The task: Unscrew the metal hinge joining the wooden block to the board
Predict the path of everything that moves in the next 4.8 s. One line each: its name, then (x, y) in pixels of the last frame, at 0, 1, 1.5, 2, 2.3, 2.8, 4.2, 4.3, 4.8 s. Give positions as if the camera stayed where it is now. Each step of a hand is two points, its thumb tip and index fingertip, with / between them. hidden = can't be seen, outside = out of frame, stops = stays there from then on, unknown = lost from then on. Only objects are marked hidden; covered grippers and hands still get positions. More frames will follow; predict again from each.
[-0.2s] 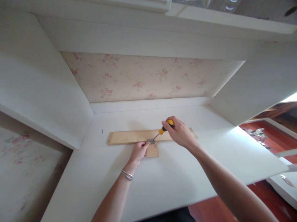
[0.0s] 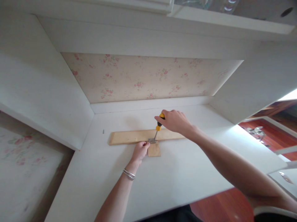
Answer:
yellow and black screwdriver: (158, 128) (157, 128) (160, 128) (164, 127) stops
left hand: (150, 143)/(148, 149) (150, 145)/(149, 150) (149, 131)/(153, 125) (161, 115)/(167, 118) (167, 118)/(159, 118) (169, 123)/(164, 121) (168, 123)/(169, 118) (168, 123)/(169, 119) (171, 120)/(167, 116)
right hand: (156, 117)/(164, 119) (160, 122)/(156, 119) (160, 120)/(158, 111) (167, 149)/(165, 148) (159, 150)/(157, 149) (160, 149)/(157, 149) stops

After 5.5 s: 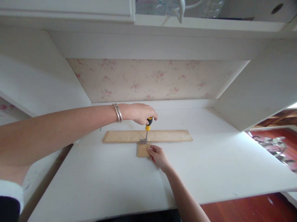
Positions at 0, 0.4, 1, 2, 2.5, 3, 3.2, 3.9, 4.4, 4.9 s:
left hand: (150, 125)/(156, 120) (150, 123)/(155, 119) (154, 123)/(154, 116) (151, 122)/(153, 118) (153, 122)/(155, 115) (152, 123)/(156, 117) (152, 120)/(153, 116) (150, 121)/(153, 120) (152, 122)/(150, 118) (154, 122)/(154, 118)

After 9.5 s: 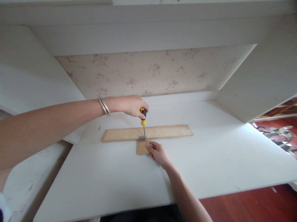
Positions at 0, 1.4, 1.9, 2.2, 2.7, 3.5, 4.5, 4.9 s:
yellow and black screwdriver: (143, 122) (144, 122) (144, 122) (144, 121) (144, 123) (137, 117) (164, 144) (168, 146)
left hand: (146, 117)/(147, 114) (147, 118)/(147, 113) (143, 117)/(148, 114) (147, 117)/(146, 113) (146, 121)/(147, 115) (137, 107)/(131, 110) (149, 155)/(151, 158) (140, 136)/(143, 137)
right hand: (147, 145)/(145, 145) (147, 145)/(145, 146) (147, 146)/(145, 146) (148, 146)/(145, 146) (147, 146)/(145, 146) (148, 145)/(147, 145) (161, 153)/(158, 152) (167, 154)/(165, 157)

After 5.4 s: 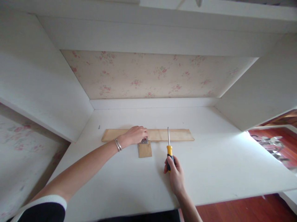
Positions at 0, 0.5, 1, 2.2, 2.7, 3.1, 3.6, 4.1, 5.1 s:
yellow and black screwdriver: (169, 150) (168, 149) (168, 150) (168, 149) (167, 150) (165, 150) (166, 150) (164, 151) (160, 138)
small metal screw: hidden hidden (148, 140) hidden (124, 125) (91, 128) (98, 129) stops
left hand: (146, 138)/(146, 139) (148, 138)/(147, 140) (148, 135)/(145, 138) (149, 137)/(146, 138) (123, 125)/(122, 127) (92, 130)/(91, 131) (97, 129)/(97, 130) (128, 151)/(129, 150) (142, 142)/(139, 148)
right hand: (169, 158)/(167, 162) (168, 158)/(166, 161) (168, 158)/(166, 162) (168, 158)/(166, 161) (167, 158)/(165, 161) (166, 158)/(164, 161) (166, 159)/(164, 160) (165, 160)/(166, 156) (166, 136)/(169, 133)

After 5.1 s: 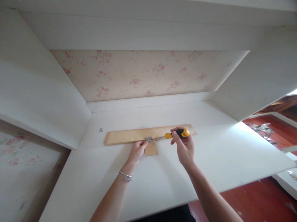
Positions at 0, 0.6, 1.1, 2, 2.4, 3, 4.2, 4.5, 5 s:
yellow and black screwdriver: (168, 136) (162, 136) (158, 134) (155, 133) (155, 132) (147, 132) (149, 130) stops
right hand: (175, 133)/(177, 129) (168, 131)/(170, 127) (160, 128)/(162, 124) (156, 126)/(158, 123) (156, 126)/(158, 123) (142, 128)/(146, 125) (144, 121)/(153, 120) (147, 121)/(155, 121) (148, 122)/(155, 122)

